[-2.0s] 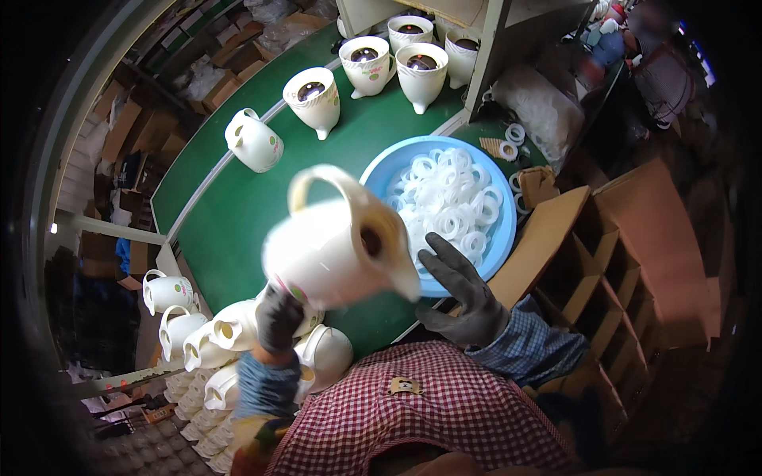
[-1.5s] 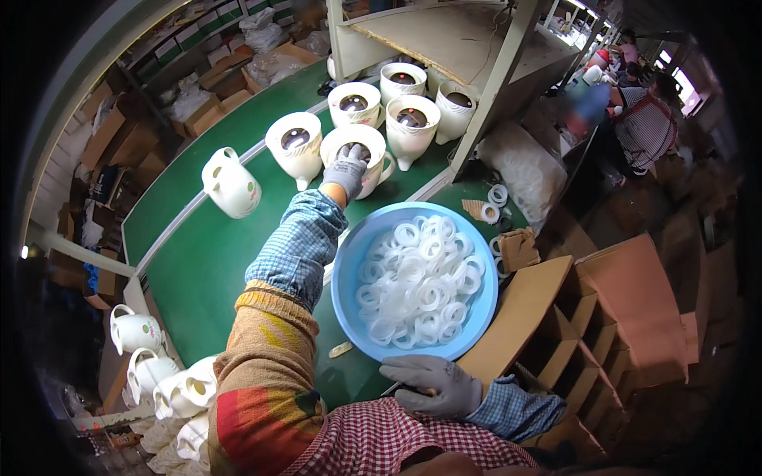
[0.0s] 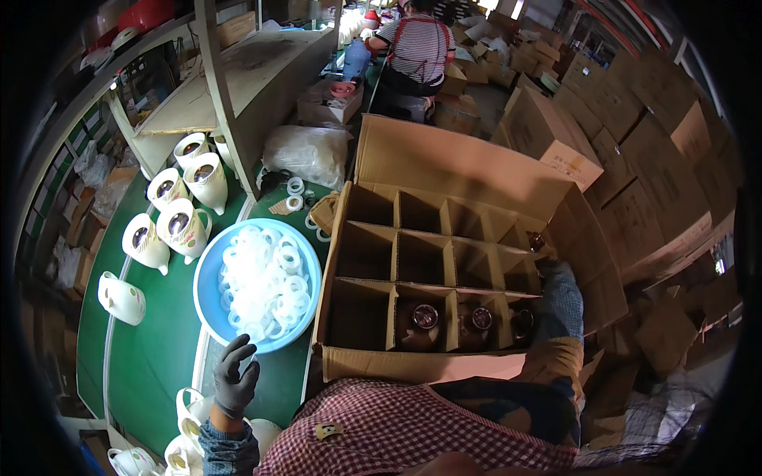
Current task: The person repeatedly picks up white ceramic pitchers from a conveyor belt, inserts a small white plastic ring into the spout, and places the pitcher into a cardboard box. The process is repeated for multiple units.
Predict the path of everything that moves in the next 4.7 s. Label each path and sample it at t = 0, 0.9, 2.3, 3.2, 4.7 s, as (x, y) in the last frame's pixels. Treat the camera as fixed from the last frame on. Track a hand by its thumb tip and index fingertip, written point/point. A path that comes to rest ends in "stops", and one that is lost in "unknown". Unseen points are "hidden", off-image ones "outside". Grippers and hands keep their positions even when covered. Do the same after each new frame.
white pitcher with floral print: (121, 299) (121, 299) (121, 299) (121, 299) (184, 259)
shiny glass flask liner: hidden (229, 384) (211, 381) (197, 384) (207, 378)
white plastic ring: hidden hidden (199, 361) (183, 350) (200, 345)
left hand: (251, 370)/(249, 351) (219, 410)/(238, 375) (200, 390)/(216, 362) (190, 408)/(194, 374) (190, 404)/(201, 368)
right hand: (537, 262)/(544, 262) (251, 381)/(210, 360) (227, 376)/(201, 360) (189, 378)/(155, 359) (203, 203)/(193, 195)

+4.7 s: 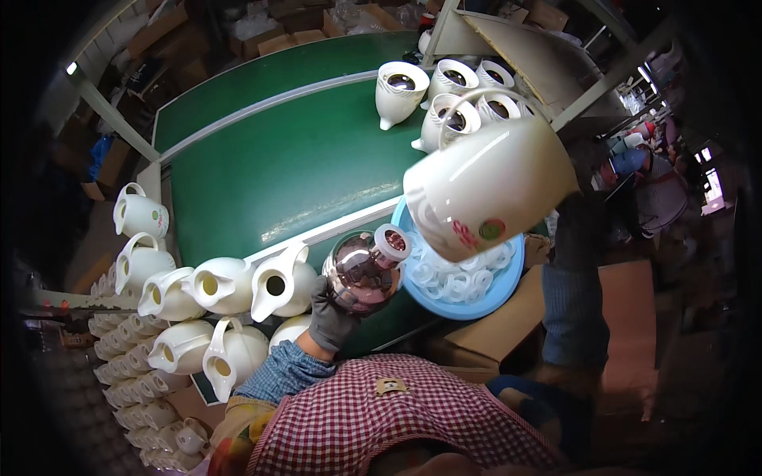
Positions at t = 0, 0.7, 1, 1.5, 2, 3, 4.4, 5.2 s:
white pitcher with floral print: (491, 188) (375, 319) (378, 323) (382, 323) (383, 304) (335, 97) (352, 99) (352, 99)
shiny glass flask liner: (362, 270) (410, 313) (412, 326) (415, 324) (422, 309) (343, 89) (351, 87) (351, 87)
shiny glass flask liner: hidden hidden hidden hidden hidden hidden (595, 375) (370, 282)
left hand: (318, 272)/(361, 253) (369, 319)/(373, 284) (371, 321)/(373, 284) (380, 322)/(378, 285) (343, 323)/(342, 286) (336, 110)/(346, 95) (430, 358)/(450, 333) (331, 283)/(359, 266)
right hand: (561, 187)/(558, 169) (444, 352)/(448, 339) (447, 355)/(451, 340) (451, 363)/(457, 344) (448, 345)/(461, 327) (426, 335)/(418, 308) (599, 408)/(623, 386) (465, 254)/(467, 245)

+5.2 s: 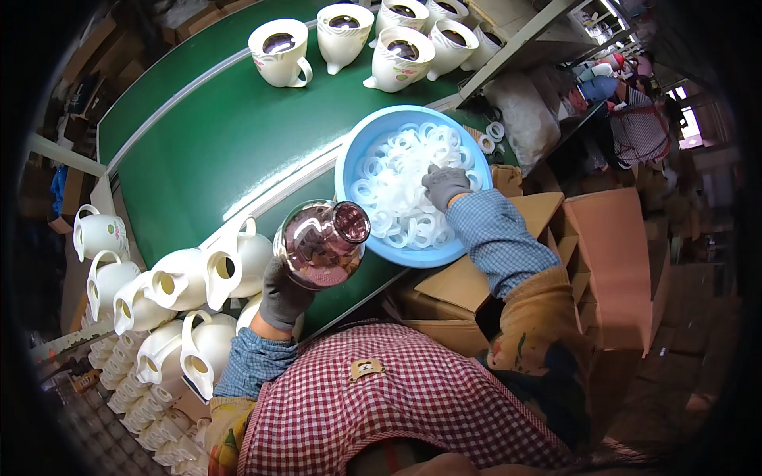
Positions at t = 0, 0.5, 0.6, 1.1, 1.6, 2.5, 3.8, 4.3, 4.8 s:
white pitcher with floral print: (254, 315) (254, 315) (254, 315) (254, 315) (254, 315) (326, 283) (343, 299) (346, 292) (355, 269)
shiny glass flask liner: (321, 243) (328, 275) (325, 284) (326, 322) (307, 316) (180, 362) (395, 301) (402, 293) (397, 262)
white plastic ring: hidden (386, 201) (373, 231) (389, 277) (373, 269) (176, 312) hidden hidden hidden
left hand: (278, 252)/(308, 227) (292, 264)/(332, 233) (293, 268)/(330, 236) (322, 296)/(339, 268) (310, 296)/(321, 265) (216, 327)/(183, 290) (295, 290)/(310, 262) (292, 289)/(303, 258) (283, 295)/(295, 271)
right hand: (430, 196)/(432, 186) (397, 210)/(390, 191) (389, 244)/(387, 225) (383, 312)/(397, 248) (362, 325)/(354, 247) (368, 299)/(348, 271) (404, 343)/(403, 253) (399, 337)/(406, 254) (389, 316)/(405, 234)

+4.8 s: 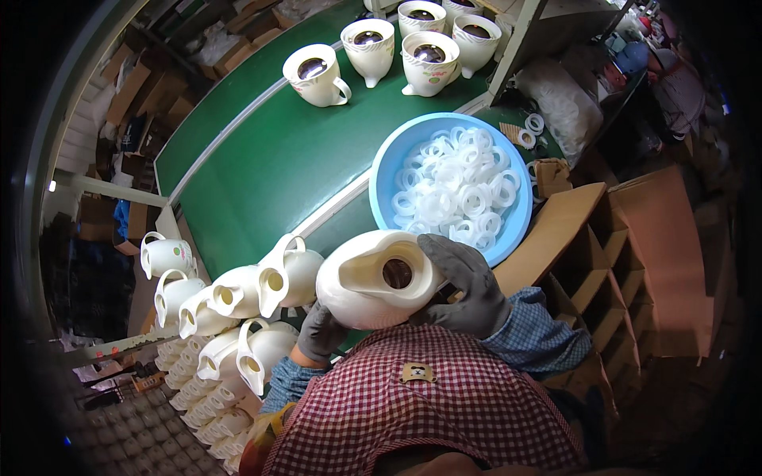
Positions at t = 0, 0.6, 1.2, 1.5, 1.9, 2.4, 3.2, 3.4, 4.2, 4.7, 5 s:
white pitcher with floral print: (375, 280) (377, 292) (374, 279) (307, 177) (377, 90) (391, 81) stops
shiny glass flask liner: (396, 274) (398, 281) (397, 279) (388, 179) (379, 86) (388, 79) stops
shiny glass flask liner: hidden hidden hidden hidden hidden hidden hidden hidden (406, 320) (339, 306) (357, 301)
left hand: (329, 304)/(342, 281) (319, 297)/(341, 278) (321, 303)/(332, 275) (281, 225)/(273, 204) (373, 116)/(382, 106) (389, 96)/(399, 78) (436, 260)/(456, 244) (444, 274)/(463, 256) (369, 322)/(407, 304) (293, 316)/(327, 288) (310, 310)/(343, 284)
right hand: (411, 322)/(421, 245) (421, 334)/(424, 248) (422, 320)/(428, 247) (432, 281)/(442, 224) (422, 294)/(414, 257) (404, 298)/(396, 258) (599, 417)/(604, 410) (596, 404)/(603, 399) (429, 361)/(430, 306) (458, 205)/(451, 184) (445, 204)/(449, 196)

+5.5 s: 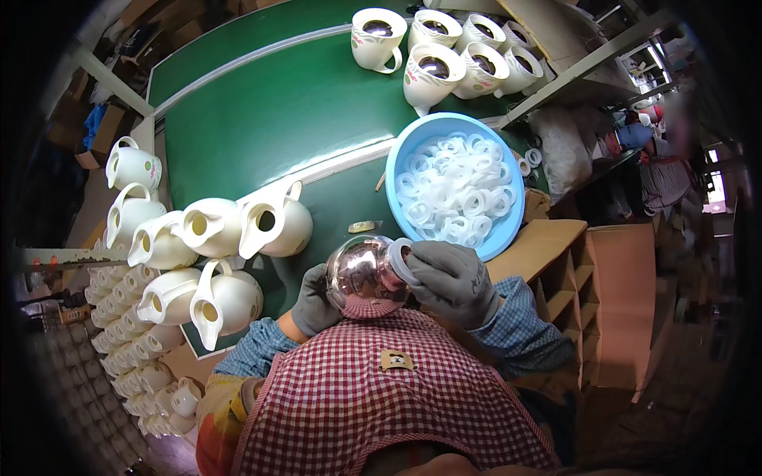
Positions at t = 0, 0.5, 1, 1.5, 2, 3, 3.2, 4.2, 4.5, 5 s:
white pitcher with floral print: (276, 224) (276, 224) (273, 222) (432, 186) (347, 261) (353, 259) (351, 257) (341, 156) (302, 57) (318, 47)
shiny glass flask liner: (367, 276) (344, 274) (226, 297) (277, 262) (373, 254) (379, 253) (380, 249) (312, 69) (304, 46) (318, 40)
white plastic ring: (404, 261) (378, 247) (224, 281) (308, 228) hidden hidden hidden hidden hidden hidden
left hand: (328, 269)/(358, 257) (307, 273)/(347, 254) (263, 302)/(231, 268) (235, 276)/(270, 244) (359, 292)/(359, 231) (362, 279)/(359, 227) (367, 283)/(366, 227) (280, 148)/(288, 137) (311, 67)/(312, 56) (327, 49)/(321, 34)
right hand: (410, 287)/(411, 263) (381, 318)/(376, 246) (285, 259)/(267, 217) (482, 221)/(482, 167) (383, 312)/(385, 254) (394, 307)/(397, 236) (392, 301)/(399, 230) (410, 249)/(426, 193) (393, 264)/(385, 230) (384, 259)/(379, 226)

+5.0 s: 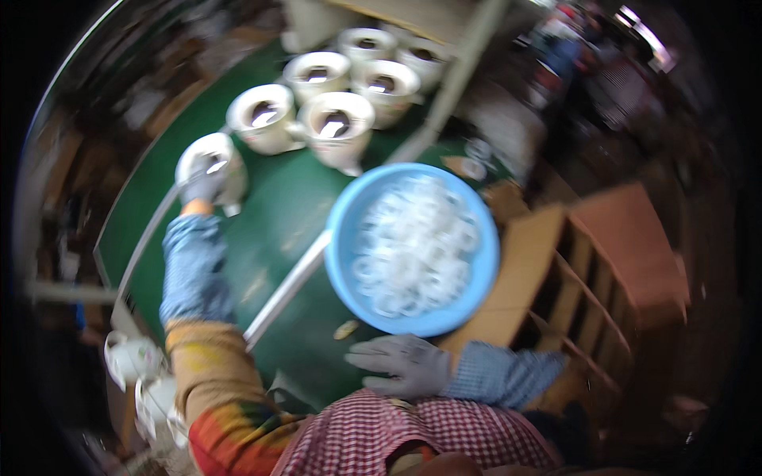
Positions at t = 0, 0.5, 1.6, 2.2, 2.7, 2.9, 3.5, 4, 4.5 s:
shiny glass flask liner: hidden hidden (554, 342) (324, 429) (332, 422) (324, 415) (307, 445) (285, 463) outside
white plastic ring: hidden hidden hidden hidden (346, 349) (333, 409) (311, 435) (285, 454) (228, 464)
left hand: (220, 169)/(207, 156) (295, 278)/(304, 252) (416, 429)/(416, 376) (292, 456)/(312, 407) (300, 442)/(322, 399) (295, 430)/(314, 397) (282, 446)/(298, 418) (268, 471)/(272, 438) outside
right hand: (370, 386)/(351, 358) (636, 298)/(633, 295) (593, 365)/(610, 326) (393, 285)/(380, 268) (361, 349)/(359, 335) (355, 417)/(348, 409) (351, 459)/(308, 444) (318, 464)/(278, 461) (297, 462)/(249, 451)

